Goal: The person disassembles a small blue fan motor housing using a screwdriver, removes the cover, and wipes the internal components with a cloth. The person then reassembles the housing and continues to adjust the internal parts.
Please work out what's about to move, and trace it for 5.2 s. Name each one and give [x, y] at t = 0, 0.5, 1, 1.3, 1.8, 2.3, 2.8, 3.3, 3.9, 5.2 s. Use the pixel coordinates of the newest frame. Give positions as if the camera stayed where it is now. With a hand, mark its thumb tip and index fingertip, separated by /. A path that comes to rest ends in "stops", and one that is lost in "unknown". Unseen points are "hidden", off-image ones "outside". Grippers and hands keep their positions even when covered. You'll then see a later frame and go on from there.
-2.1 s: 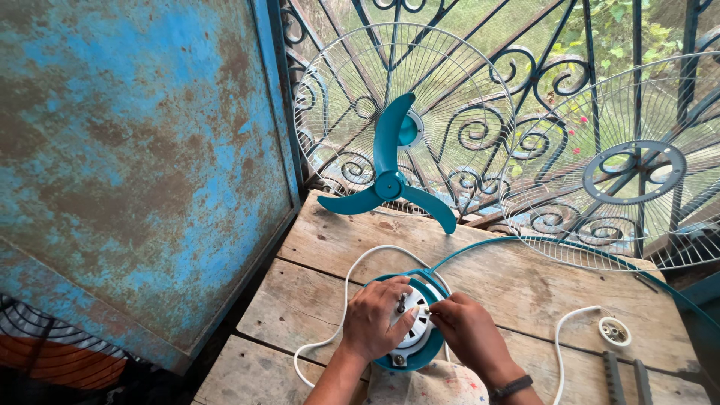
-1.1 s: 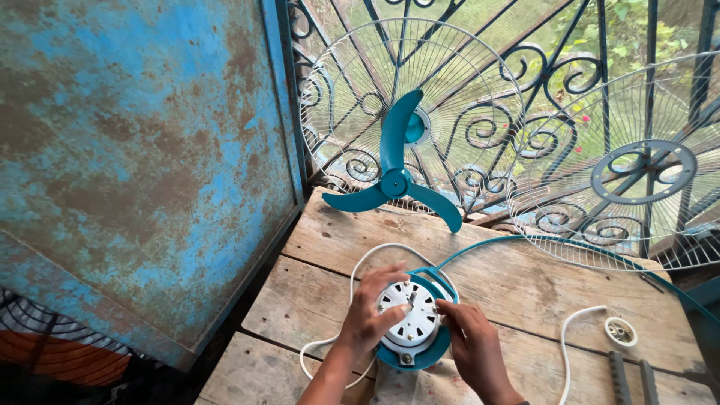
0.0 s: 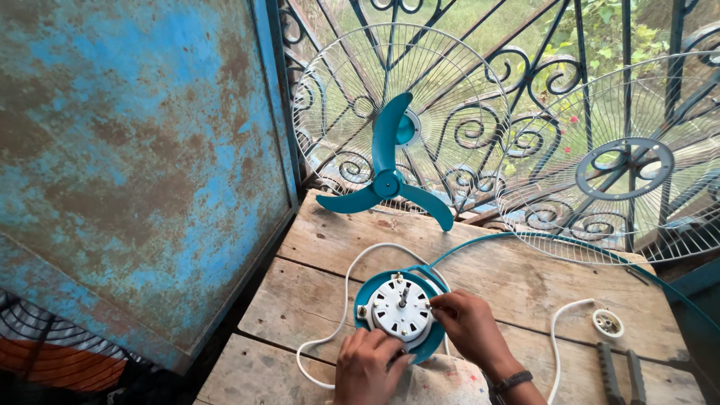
left hand: [407, 362]/[400, 349] [411, 364]/[404, 352] [416, 362]/[396, 352] [392, 358]/[403, 352] [406, 366]/[408, 352] [394, 355]/[391, 354] [394, 356]/[400, 355] [393, 361]/[398, 356] [391, 357]/[396, 357] [395, 354]/[391, 350]

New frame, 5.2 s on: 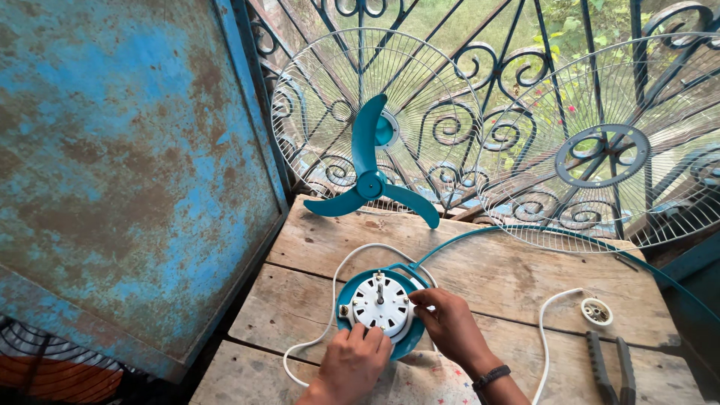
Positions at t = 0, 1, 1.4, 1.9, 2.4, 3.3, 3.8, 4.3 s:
left hand: [379, 354]/[375, 350] [375, 358]/[380, 354] [376, 352]/[377, 347] [384, 354]/[379, 350] [382, 359]/[377, 349] [383, 363]/[387, 349] [381, 368]/[385, 349] [386, 354]/[373, 352]
right hand: [418, 310]/[411, 298] [416, 309]/[413, 300] [408, 350]/[409, 354] [400, 352]/[395, 349] [399, 351]/[391, 347] stops

